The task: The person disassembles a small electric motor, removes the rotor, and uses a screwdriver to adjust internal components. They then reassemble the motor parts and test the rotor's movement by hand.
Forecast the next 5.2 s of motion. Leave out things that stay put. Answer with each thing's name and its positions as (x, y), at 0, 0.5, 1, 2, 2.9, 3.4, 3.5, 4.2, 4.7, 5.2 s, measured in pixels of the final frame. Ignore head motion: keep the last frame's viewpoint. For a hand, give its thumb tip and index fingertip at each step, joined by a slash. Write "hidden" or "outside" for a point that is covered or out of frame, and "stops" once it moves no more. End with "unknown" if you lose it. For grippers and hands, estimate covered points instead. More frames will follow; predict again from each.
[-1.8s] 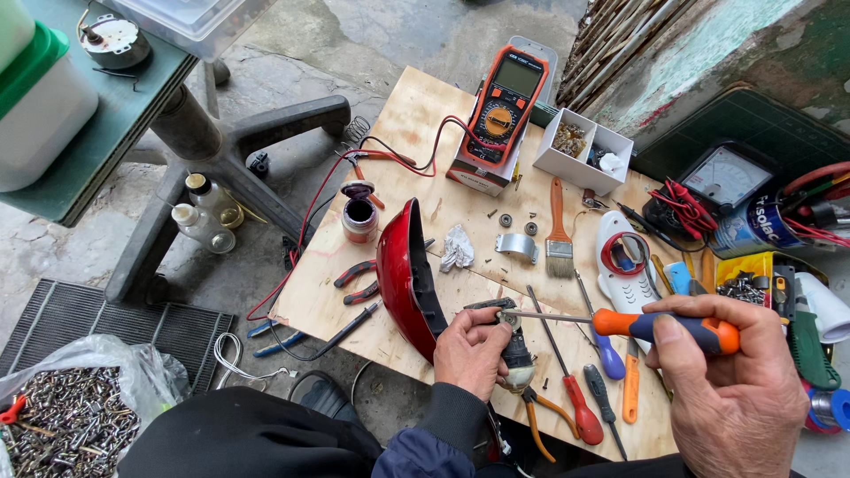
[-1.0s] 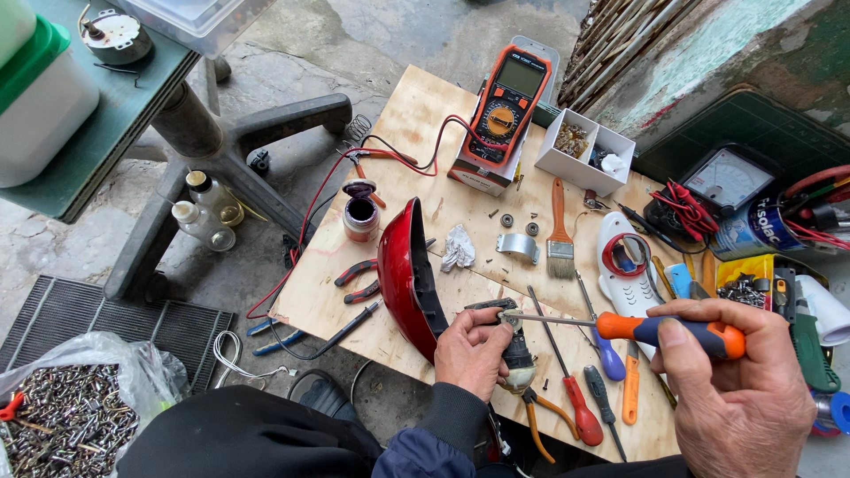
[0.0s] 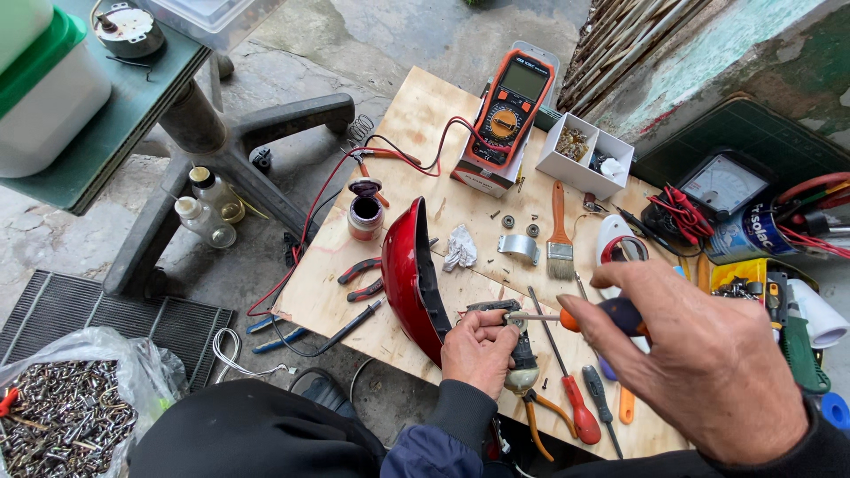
orange and navy handled screwdriver: (582, 317) (584, 315) (591, 322) (589, 324) (596, 321) (591, 322) (591, 321) (633, 357) stops
right hand: (574, 307)/(604, 282) (597, 330)/(589, 289) (590, 308)/(620, 287) (591, 334)/(610, 320) (615, 350)/(606, 324) (596, 340)/(607, 322) (597, 339)/(608, 320) (646, 377)/(667, 356) stops

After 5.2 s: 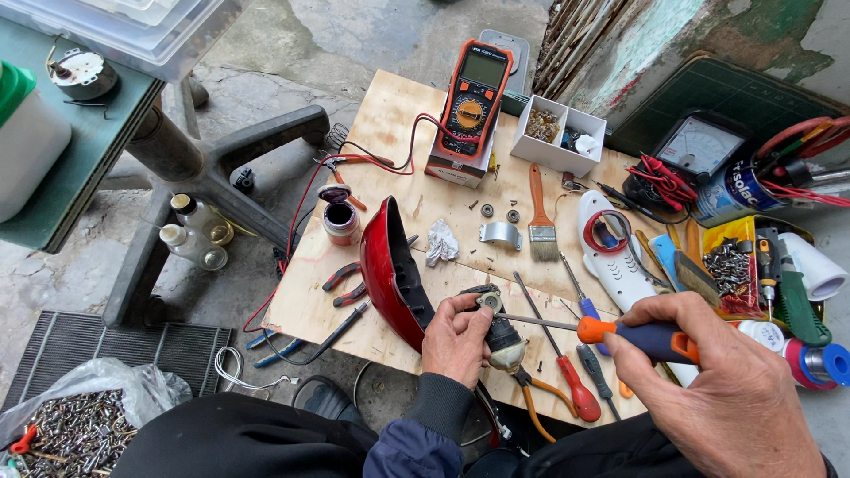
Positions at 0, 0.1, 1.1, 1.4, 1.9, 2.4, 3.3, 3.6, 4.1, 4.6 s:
orange and navy handled screwdriver: (600, 332) (600, 332) (587, 324) (575, 316) (567, 314) (564, 311) (562, 311) (569, 308) (557, 313) (565, 314)
left hand: (487, 309)/(481, 304) (487, 309)/(481, 305) (495, 320)/(478, 300) stops
right hand: (617, 348)/(631, 324) (618, 348)/(634, 324) (614, 349)/(606, 313) (577, 343)/(589, 294) (564, 312)/(594, 299) (578, 324)/(569, 290) (580, 317)/(575, 305) (564, 330)/(581, 289) (553, 311)/(583, 303) (567, 316)/(591, 308)

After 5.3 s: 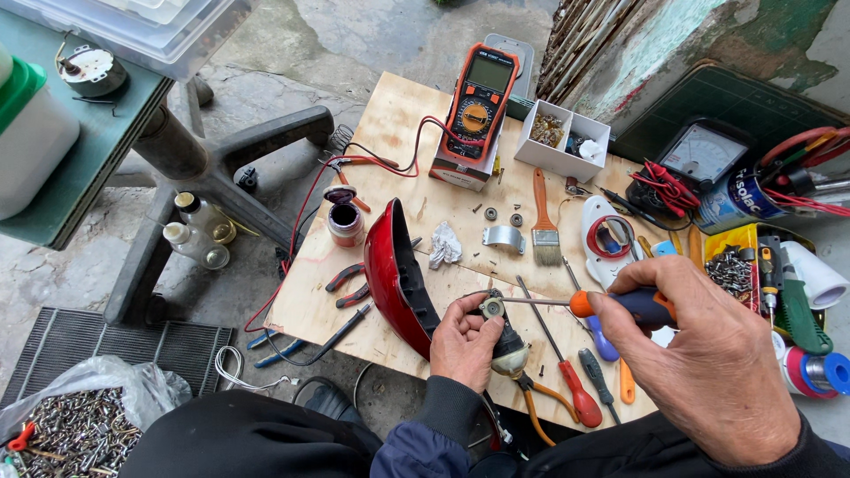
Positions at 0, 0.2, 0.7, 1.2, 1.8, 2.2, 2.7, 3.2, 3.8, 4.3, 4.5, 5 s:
orange and navy handled screwdriver: (588, 304) (586, 306) (574, 300) (572, 289) (570, 289) (568, 283) (564, 281) (569, 285) (569, 283) (590, 289) (618, 271) (565, 307)
right hand: (607, 300)/(621, 294) (598, 309)/(618, 302) (572, 313)/(601, 280) (574, 294)/(594, 281) (565, 297)/(580, 258) (552, 286)/(580, 252) (565, 293)/(580, 259) (561, 278)/(609, 272) (561, 285)/(599, 270) (587, 303)/(608, 280) (633, 308)/(629, 270) (516, 362)/(527, 326)

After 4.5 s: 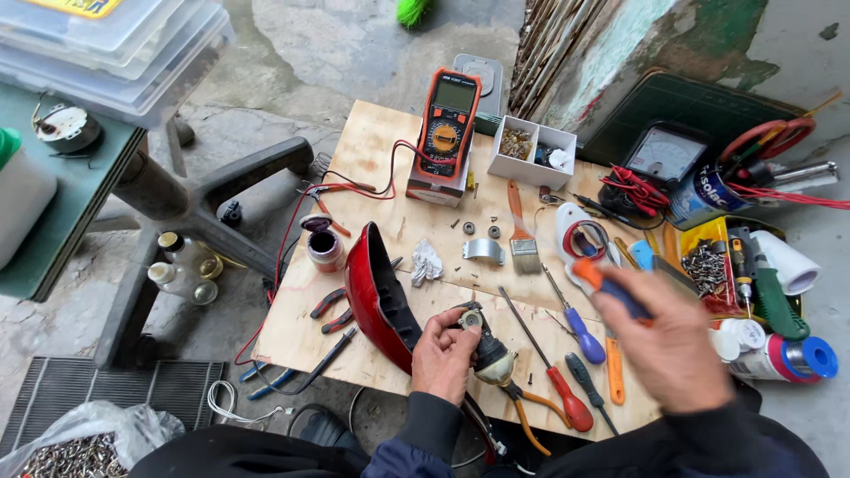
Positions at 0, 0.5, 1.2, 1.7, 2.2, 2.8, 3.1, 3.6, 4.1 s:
orange and navy handled screwdriver: (586, 272) (543, 311) stops
left hand: (475, 328)/(466, 314) (468, 323)/(465, 310) (463, 350)/(465, 304) stops
right hand: (600, 307)/(595, 271) (498, 369)/(508, 333) (492, 366)/(503, 330) (495, 366)/(504, 329) (493, 368)/(504, 331) (489, 370)/(503, 333) stops

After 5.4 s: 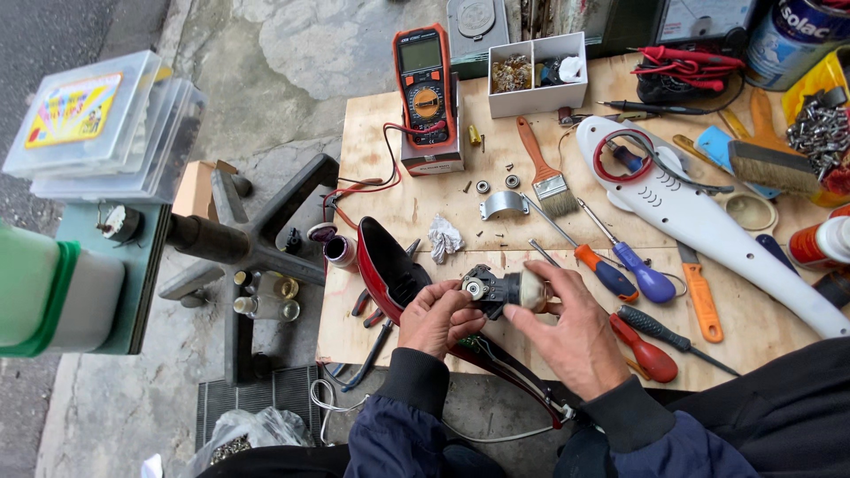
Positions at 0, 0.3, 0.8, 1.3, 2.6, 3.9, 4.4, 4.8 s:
right hand: (509, 311)/(527, 265) (514, 292)/(539, 255) stops

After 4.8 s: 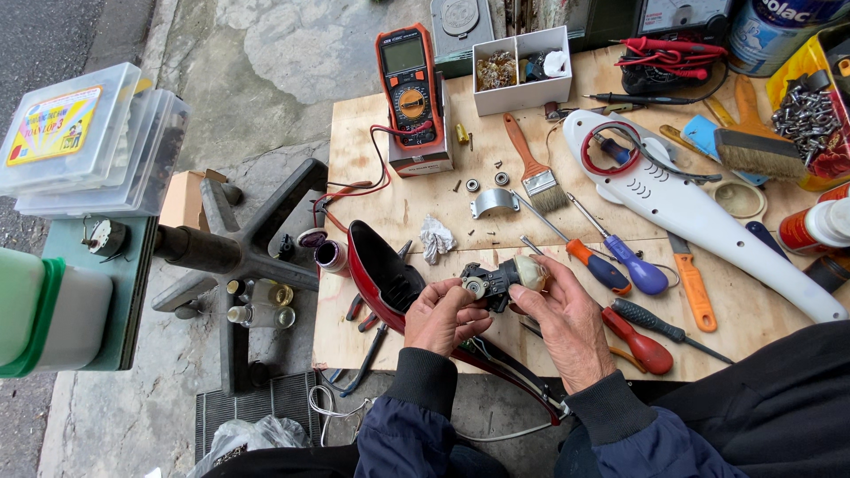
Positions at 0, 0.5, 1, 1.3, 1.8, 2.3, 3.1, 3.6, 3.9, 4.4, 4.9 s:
small electric motor assembly: (501, 280) (500, 281) (500, 280) (500, 279) (499, 281) (500, 281) (500, 281) (482, 271) (483, 270) stops
left hand: (473, 298)/(463, 286) (474, 299)/(463, 287) (473, 297)/(462, 288) (473, 297)/(464, 288) (474, 298)/(463, 288) (474, 298)/(464, 288) (474, 296)/(463, 286) (464, 293)/(457, 285) (466, 292)/(458, 285) (469, 291)/(460, 285) (448, 299)/(451, 286)
right hand: (508, 290)/(529, 255) (510, 289)/(530, 255) (508, 289)/(528, 255) (509, 288)/(529, 254) (508, 289)/(527, 255) (509, 288)/(528, 255) (509, 289)/(528, 255) (488, 272)/(507, 234) (487, 271)/(509, 233) (491, 273)/(513, 234) (498, 273)/(523, 232)

